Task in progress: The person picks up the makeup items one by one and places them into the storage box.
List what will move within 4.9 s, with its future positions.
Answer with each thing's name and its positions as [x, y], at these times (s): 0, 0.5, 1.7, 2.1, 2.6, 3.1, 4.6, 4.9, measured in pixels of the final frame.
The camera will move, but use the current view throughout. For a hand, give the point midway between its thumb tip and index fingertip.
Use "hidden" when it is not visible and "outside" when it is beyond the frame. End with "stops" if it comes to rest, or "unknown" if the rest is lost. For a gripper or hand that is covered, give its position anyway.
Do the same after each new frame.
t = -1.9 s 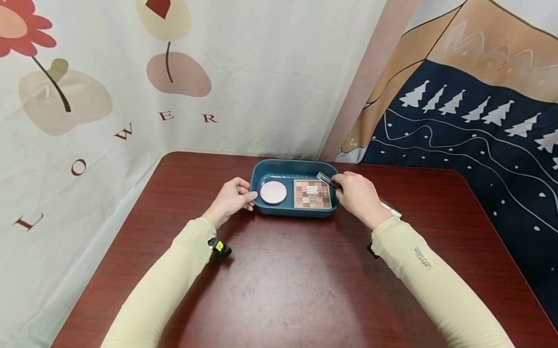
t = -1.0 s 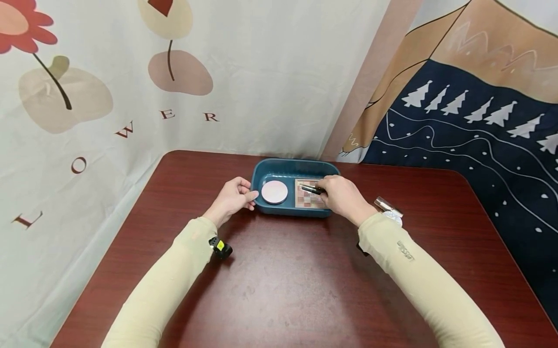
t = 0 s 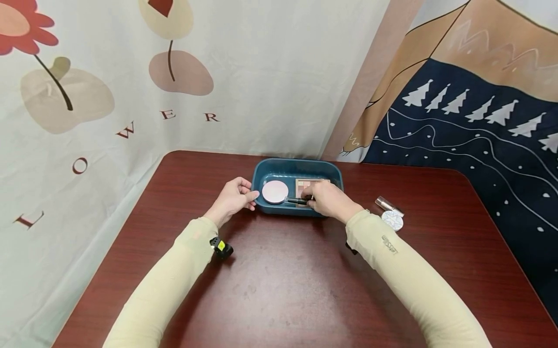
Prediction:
right hand: [297, 202] [296, 205] [299, 208] [301, 206] [304, 202] [319, 194] [359, 189] [367, 189]

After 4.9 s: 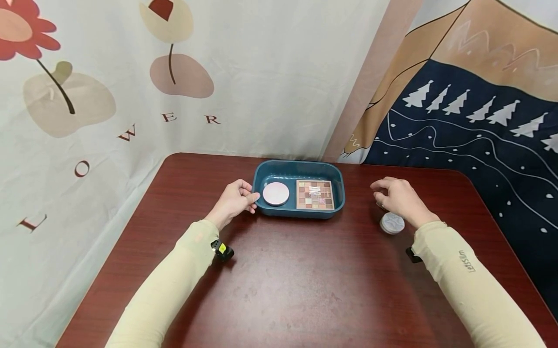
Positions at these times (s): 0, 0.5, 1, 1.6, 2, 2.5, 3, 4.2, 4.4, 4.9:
shiny rose-gold lipstick tube: [391, 208] [391, 208] [388, 207] [388, 207] [388, 207] [387, 206] [387, 205] [379, 187] [375, 185] [362, 179]
right hand: [367, 190] [377, 194] [383, 201] [384, 206] [384, 207] [382, 208] [383, 206] [372, 188] [368, 186] [357, 180]

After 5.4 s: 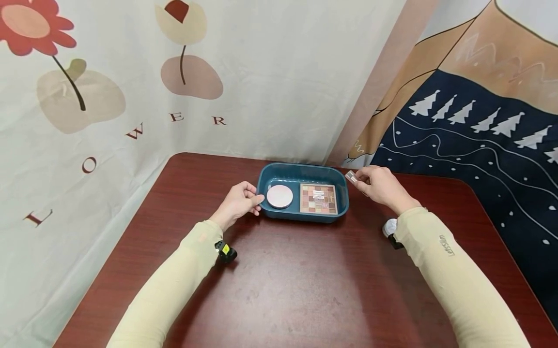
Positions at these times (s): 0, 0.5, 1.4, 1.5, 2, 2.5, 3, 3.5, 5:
shiny rose-gold lipstick tube: [355, 180] [344, 177] [328, 171] [325, 170] [311, 171] [302, 174] [297, 176] [290, 179] [294, 188]
right hand: [348, 181] [338, 178] [320, 173] [318, 173] [304, 173] [296, 177] [290, 176] [282, 180] [290, 179]

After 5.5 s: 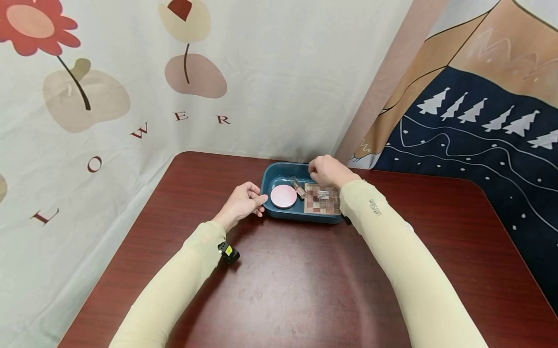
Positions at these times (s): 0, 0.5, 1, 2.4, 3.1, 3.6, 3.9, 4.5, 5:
right hand: [304, 176] [313, 176] [326, 174] [362, 180] [371, 192] [376, 203] [379, 213] [382, 225] [386, 230]

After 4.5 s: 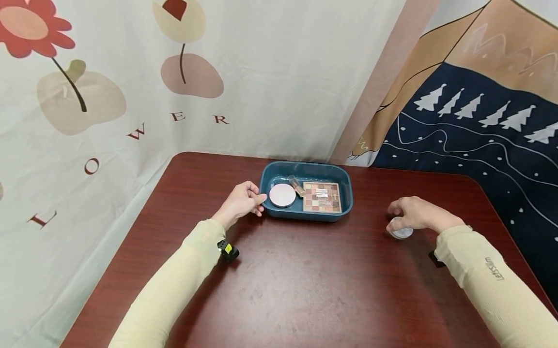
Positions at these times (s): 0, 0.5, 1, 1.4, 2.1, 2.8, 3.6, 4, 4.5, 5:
small round clear powder jar: [400, 228] [400, 228] [399, 228] [399, 228] [396, 218] [393, 205] [379, 192] [366, 188] [348, 187] [331, 190]
right hand: [381, 223] [384, 227] [385, 232] [387, 230] [384, 217] [381, 204] [367, 190] [353, 186] [335, 186] [319, 188]

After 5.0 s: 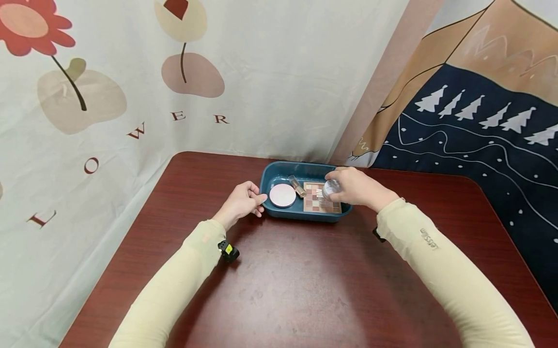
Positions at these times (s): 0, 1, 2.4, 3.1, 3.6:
small round clear powder jar: [332, 190] [308, 198] [300, 201] stops
right hand: [319, 188] [295, 197] [286, 201] [287, 201] [291, 198]

